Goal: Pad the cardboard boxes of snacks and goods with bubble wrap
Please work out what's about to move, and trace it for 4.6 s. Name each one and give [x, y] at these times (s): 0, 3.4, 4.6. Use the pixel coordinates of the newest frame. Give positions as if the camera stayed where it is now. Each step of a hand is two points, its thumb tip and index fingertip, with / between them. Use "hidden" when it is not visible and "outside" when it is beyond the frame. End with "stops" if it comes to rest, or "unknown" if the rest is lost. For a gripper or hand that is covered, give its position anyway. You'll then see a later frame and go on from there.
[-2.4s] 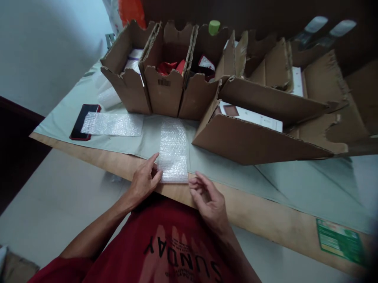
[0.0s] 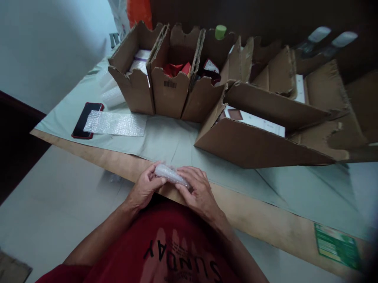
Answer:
bubble wrap strip: [171, 175] outside outside
cardboard box with white carton: [260, 128] [328, 152] outside
left hand: [167, 180]/[165, 167] [253, 183]/[232, 135] [318, 214]/[310, 171]

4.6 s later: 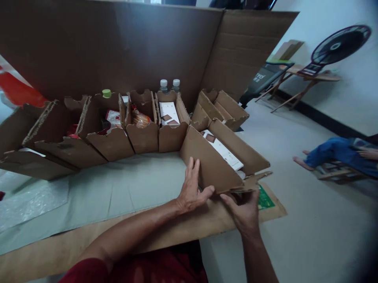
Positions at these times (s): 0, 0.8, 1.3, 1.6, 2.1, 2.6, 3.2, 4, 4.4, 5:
bubble wrap strip: [240, 175] [229, 166] hidden hidden hidden hidden hidden hidden hidden hidden
cardboard box with white carton: [221, 156] [219, 145] [193, 115] stops
cardboard box with white carton: [172, 120] [172, 120] [172, 120] [172, 120] [171, 132] [213, 194] [152, 148] stops
bubble wrap strip: outside outside outside outside outside outside outside outside [33, 230] [77, 230]
left hand: [212, 186]/[198, 158] [213, 179]/[202, 155] [186, 173]/[188, 160] [171, 195]/[176, 185] [150, 206]/[156, 196] [170, 202]/[167, 172] [117, 182]/[112, 165] outside [33, 248]/[54, 225] [98, 234]/[91, 195]
right hand: [220, 189]/[244, 172] [215, 175]/[230, 166] [200, 151]/[201, 143] [196, 153]/[196, 141] [189, 151]/[186, 150] [232, 229]/[240, 207] [172, 181]/[179, 171] [124, 205]/[124, 200] [82, 208]/[87, 199] [124, 209]/[123, 209]

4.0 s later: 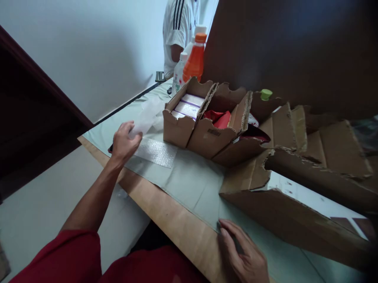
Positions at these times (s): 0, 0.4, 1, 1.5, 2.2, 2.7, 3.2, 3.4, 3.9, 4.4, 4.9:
bubble wrap strip: [145, 119] [191, 210] [245, 267] outside [241, 252] [240, 249] [224, 252] [201, 234] [209, 224] [202, 207] [203, 205]
left hand: [142, 134]/[141, 129] [175, 219]/[182, 204] [229, 270]/[236, 218] [204, 229]/[201, 225] [203, 250]/[214, 229] [184, 211]/[180, 199] [186, 178]/[191, 164] [199, 170]/[207, 157] [173, 259]/[191, 237] [182, 219]/[186, 196] [182, 213]/[187, 200]
right hand: [223, 231]/[218, 222] [212, 215]/[198, 195] outside/[273, 279] outside [226, 255]/[226, 234] outside/[307, 274] outside/[247, 278] outside/[195, 258] [230, 273]/[205, 249] [202, 250]/[193, 235] [209, 234]/[207, 221]

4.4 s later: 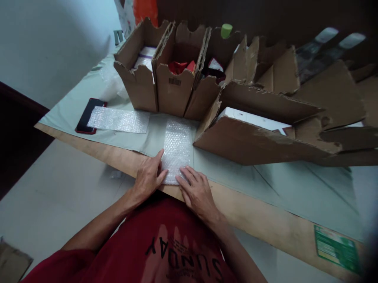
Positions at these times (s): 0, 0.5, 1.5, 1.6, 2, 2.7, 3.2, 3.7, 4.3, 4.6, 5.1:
bubble wrap strip: [177, 153] [177, 151] [177, 160] [177, 158] [183, 159] [212, 191] outside outside [298, 137] hidden hidden
left hand: [164, 169]/[163, 150] [163, 165]/[165, 154] [165, 169]/[171, 155] [166, 161]/[169, 149] [161, 167]/[162, 159] [197, 189]/[203, 189] [321, 123]/[338, 135] [284, 126]/[280, 137] [261, 126]/[264, 137] [268, 123]/[276, 135] [202, 143]/[200, 121]
right hand: [183, 186]/[175, 178] [184, 171]/[182, 163] [184, 174]/[178, 164] [183, 172]/[178, 160] [186, 164]/[182, 156] [217, 197]/[206, 183] outside outside [311, 133]/[310, 128] [292, 133]/[290, 136] [326, 171]/[321, 159]

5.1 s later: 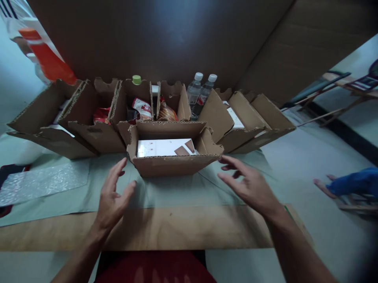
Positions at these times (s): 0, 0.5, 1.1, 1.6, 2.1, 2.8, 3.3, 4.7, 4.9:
cardboard box with white carton: [171, 150] [171, 164] [158, 144] [221, 175] [224, 168] [205, 123] [201, 113] stops
cardboard box with orange snack bag: [173, 102] [173, 102] [173, 102] [173, 102] [173, 102] [173, 102] [173, 102] [203, 176] [193, 160]
left hand: [132, 179]/[125, 159] [140, 200]/[128, 170] [126, 195]/[103, 154] [181, 181]/[173, 153] [213, 221]/[200, 180] [188, 154]/[185, 141] [181, 178]/[186, 167] [168, 204]/[159, 179] [167, 195]/[155, 171]
right hand: [221, 171]/[219, 160] [199, 185]/[201, 183] [206, 193]/[204, 176] [232, 221]/[239, 213] [230, 197]/[230, 188] [215, 155]/[212, 151] [203, 159]/[198, 151] [221, 208]/[223, 197] [215, 182]/[215, 173]

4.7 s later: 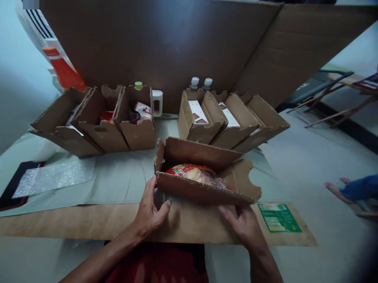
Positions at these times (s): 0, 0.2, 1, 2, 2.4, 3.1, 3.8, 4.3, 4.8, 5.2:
cardboard box with orange snack bag: [201, 173] [191, 158] [223, 150] stops
bubble wrap strip: [54, 176] [54, 176] [54, 176] [129, 183] [143, 186] [139, 197] [137, 181] [140, 181] [142, 182] [142, 187]
left hand: [166, 197]/[158, 174] [165, 188]/[154, 167] [118, 192]/[122, 182] [86, 196]/[89, 187] [125, 180]/[129, 167] [115, 188]/[117, 186] [103, 187]/[112, 182] [134, 197]/[136, 178] [119, 192]/[126, 184] [117, 183]/[115, 168]
right hand: [217, 202]/[220, 192] [210, 177]/[212, 170] [156, 190]/[152, 186] [153, 184]/[155, 177] [161, 180]/[160, 173] [168, 193]/[168, 184] [173, 194]/[164, 191] [149, 195]/[146, 181] [166, 192]/[158, 189] [170, 182]/[171, 170]

